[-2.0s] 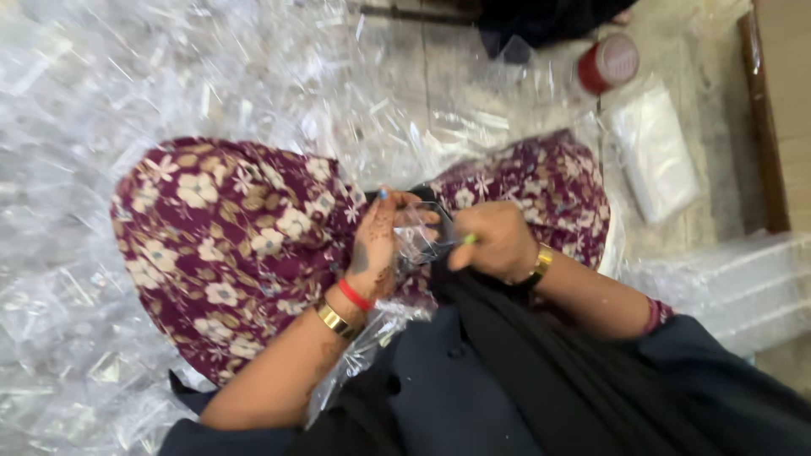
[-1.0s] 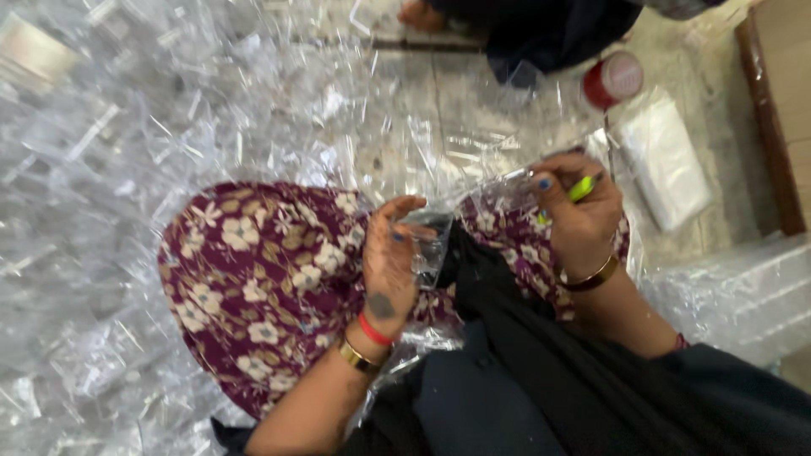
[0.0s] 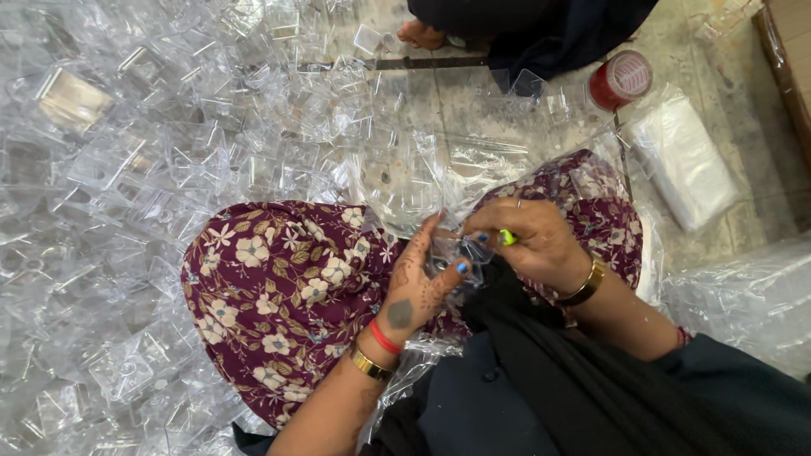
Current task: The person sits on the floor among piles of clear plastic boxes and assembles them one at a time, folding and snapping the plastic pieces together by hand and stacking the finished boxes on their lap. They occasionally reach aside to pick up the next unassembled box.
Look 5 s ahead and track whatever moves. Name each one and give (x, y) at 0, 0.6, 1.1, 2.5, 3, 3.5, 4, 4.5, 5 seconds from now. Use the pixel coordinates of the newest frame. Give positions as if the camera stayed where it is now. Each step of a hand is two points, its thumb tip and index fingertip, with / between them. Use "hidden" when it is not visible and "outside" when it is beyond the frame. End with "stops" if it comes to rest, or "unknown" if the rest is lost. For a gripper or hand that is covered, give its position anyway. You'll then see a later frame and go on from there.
lime green utility knife: (508, 237) (562, 194) (532, 209) (490, 240) (496, 239) (539, 179) (489, 258) (520, 232) (508, 222)
stack of clear plastic boxes: (450, 257) (483, 271) (479, 281) (449, 286) (443, 290) (468, 306) (449, 282) (451, 294) (450, 277)
clear plastic box: (459, 241) (508, 225) (495, 245) (446, 257) (443, 262) (480, 286) (450, 251) (456, 262) (451, 254)
left hand: (469, 267)/(443, 209) (477, 276)/(465, 206) (469, 271)/(478, 254) (414, 264)/(431, 279) (412, 258)/(429, 276) (444, 281)/(455, 287) (419, 267)/(434, 282) (441, 285)/(449, 288) (430, 283)/(439, 280)
right hand: (485, 239)/(469, 227) (530, 196)/(523, 193) (507, 219)/(498, 217) (490, 246)/(489, 237) (485, 248)/(464, 237) (542, 178)/(534, 162) (501, 252)/(485, 243) (488, 232)/(483, 223) (511, 222)/(506, 215)

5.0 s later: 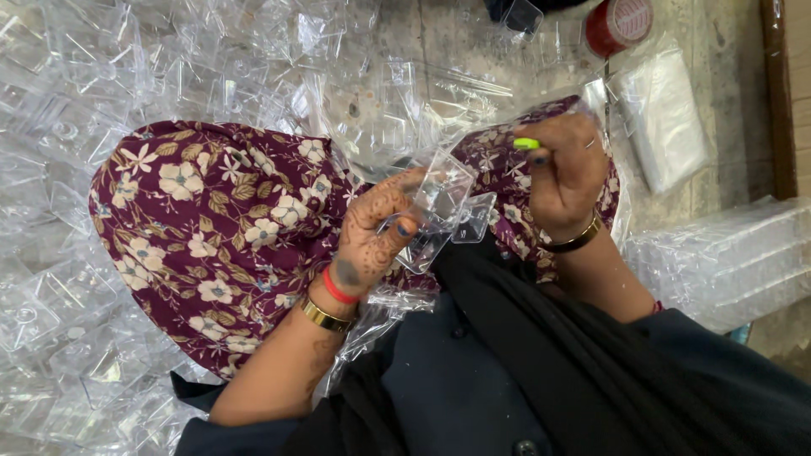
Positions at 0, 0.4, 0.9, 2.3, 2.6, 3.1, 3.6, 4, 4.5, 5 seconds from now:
lime green utility knife: (527, 144) (528, 201) (495, 177) (496, 215) (498, 216) (513, 196) (492, 208) (487, 213) (501, 206) (538, 167)
stack of clear plastic boxes: (441, 218) (435, 211) (443, 191) (483, 259) (475, 255) (470, 247) (477, 254) (477, 255) (491, 244) (490, 196)
left hand: (413, 224)/(423, 222) (415, 215)/(422, 216) (446, 230)/(424, 217) (455, 268)/(453, 258) (452, 265)/(448, 251) (454, 259)/(446, 244) (457, 264)/(452, 253) (459, 268)/(451, 258) (474, 246)/(481, 237) (475, 226)/(477, 160)
right hand: (533, 144)/(525, 135) (498, 232)/(480, 156) (484, 202)/(484, 166) (534, 259)/(503, 227) (517, 258)/(512, 229) (510, 246)/(493, 205) (528, 253)/(475, 216) (528, 261)/(482, 227) (536, 240)/(514, 210) (524, 174)/(524, 181)

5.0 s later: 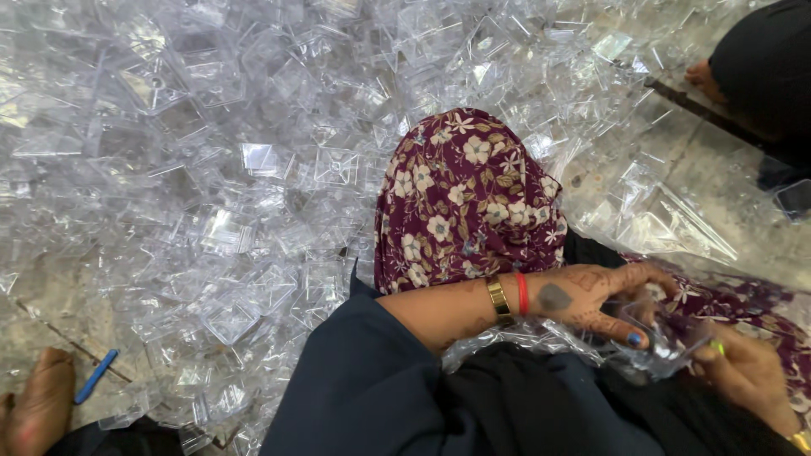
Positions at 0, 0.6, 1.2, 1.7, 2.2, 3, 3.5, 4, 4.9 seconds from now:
lime green utility knife: (718, 348) (683, 305) (670, 330) (679, 313) (669, 327) (672, 322) (667, 312) (635, 291) (693, 220)
stack of clear plastic boxes: (653, 336) (642, 303) (604, 289) (607, 294) (598, 298) (599, 291) (626, 300) (584, 271) (577, 264)
left hand: (637, 346)/(673, 295) (617, 329)/(647, 264) (602, 307)/(619, 260) (597, 320)/(619, 261) (588, 317)/(617, 270) (593, 309)/(616, 259) (611, 329)/(634, 266) (567, 236)/(583, 194) (583, 203)/(595, 206)
right hand: (698, 344)/(691, 351) (635, 339)/(689, 314) (603, 322)/(649, 318) (602, 329)/(662, 305) (591, 332)/(648, 316) (600, 321)/(649, 314) (622, 331)/(655, 279) (586, 288)/(634, 237) (642, 212)/(647, 197)

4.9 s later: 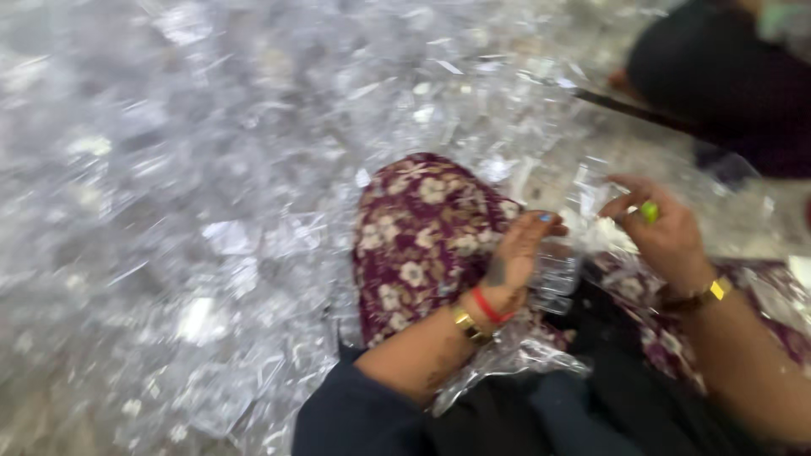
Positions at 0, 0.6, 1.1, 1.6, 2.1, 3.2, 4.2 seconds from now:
lime green utility knife: (649, 212) (675, 202) (680, 276) (705, 275) (676, 289) (684, 282) (644, 332)
stack of clear plastic boxes: (555, 272) (575, 265) (620, 300) (589, 293) (596, 287) (590, 290) (580, 293)
left hand: (547, 214)/(559, 214) (592, 247)/(575, 217) (611, 329)/(612, 289) (573, 292)/(576, 266) (585, 296)/(582, 272) (575, 289)/(583, 258) (569, 304)/(571, 261)
right hand: (602, 212)/(604, 197) (647, 171)/(644, 171) (653, 282)/(638, 265) (692, 274)/(670, 240) (649, 297)/(636, 239) (689, 293)/(671, 278) (623, 334)/(632, 342)

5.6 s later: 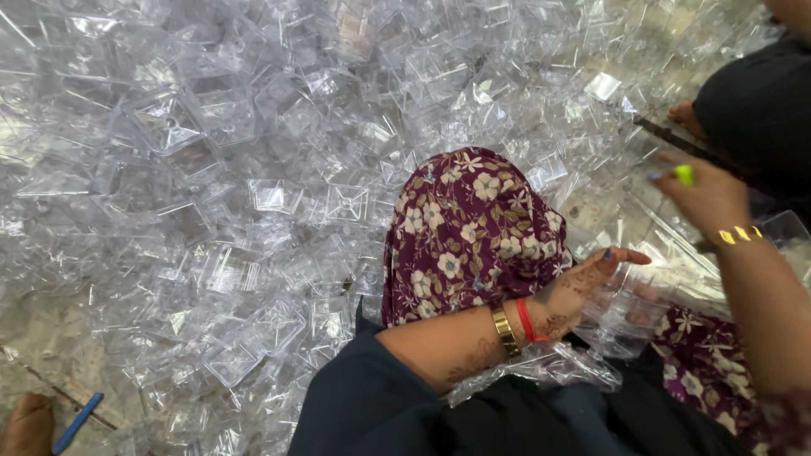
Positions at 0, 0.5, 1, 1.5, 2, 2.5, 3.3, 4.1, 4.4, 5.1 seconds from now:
lime green utility knife: (684, 175) (601, 192) (753, 311) outside (732, 342) (715, 370) (708, 357) (696, 384) (778, 382) (802, 381)
stack of clear plastic boxes: (617, 317) (613, 302) (606, 313) (629, 335) (641, 363) (620, 359) (639, 338) (631, 330) (631, 329) (608, 317)
clear plastic box: hidden (569, 194) (661, 284) (675, 325) (684, 353) (663, 344) (659, 335) (658, 328) (658, 325) (800, 312)
left hand: (614, 247)/(652, 264) (595, 242)/(619, 245) (636, 313)/(620, 255) (630, 343)/(633, 312) (619, 349)/(645, 336) (601, 346)/(632, 323) (618, 366)/(617, 320) (617, 362)/(617, 311) (621, 350)/(624, 297) (630, 322)/(624, 271)
right hand: (647, 172)/(664, 154) (572, 192)/(594, 170) (707, 286)/(707, 270) outside (761, 420)/(693, 332) (702, 407)/(711, 377) (677, 393)/(684, 358) (663, 378)/(691, 393) (741, 388)/(743, 370) outside

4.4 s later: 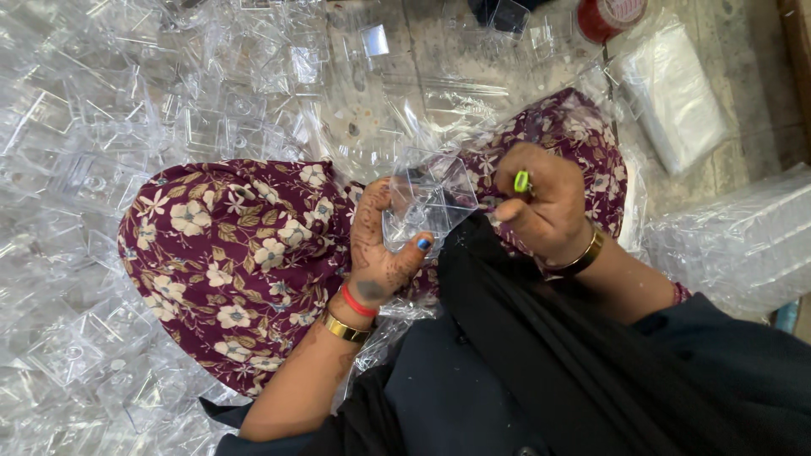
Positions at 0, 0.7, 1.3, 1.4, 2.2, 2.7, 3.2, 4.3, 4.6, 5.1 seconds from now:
lime green utility knife: (521, 182) (547, 156) (486, 176) (501, 159) (485, 211) (417, 117) (432, 152) (493, 165) (472, 148) (488, 223)
stack of clear plastic boxes: (424, 213) (402, 218) (423, 243) (421, 244) (428, 223) (451, 239) (433, 240) (430, 254) (441, 254) (434, 254)
clear plastic box: (440, 193) (514, 101) (437, 145) (451, 125) hidden hidden hidden hidden hidden hidden
left hand: (428, 237)/(404, 189) (418, 209)/(386, 168) (400, 226)/(412, 157) (395, 224)/(423, 160) (455, 240)/(390, 146) (447, 236)/(453, 189) (427, 221)/(434, 179) (423, 201)/(382, 147) (428, 224)/(418, 153) (461, 296)/(420, 213)
right hand: (497, 214)/(504, 186) (551, 117)/(549, 118) (473, 154)/(472, 148) (491, 129)/(495, 124) (481, 200)/(464, 193) (415, 120)/(396, 109) (392, 161)/(356, 123) (473, 157)/(474, 148) (449, 141)/(447, 131) (485, 227)/(479, 224)

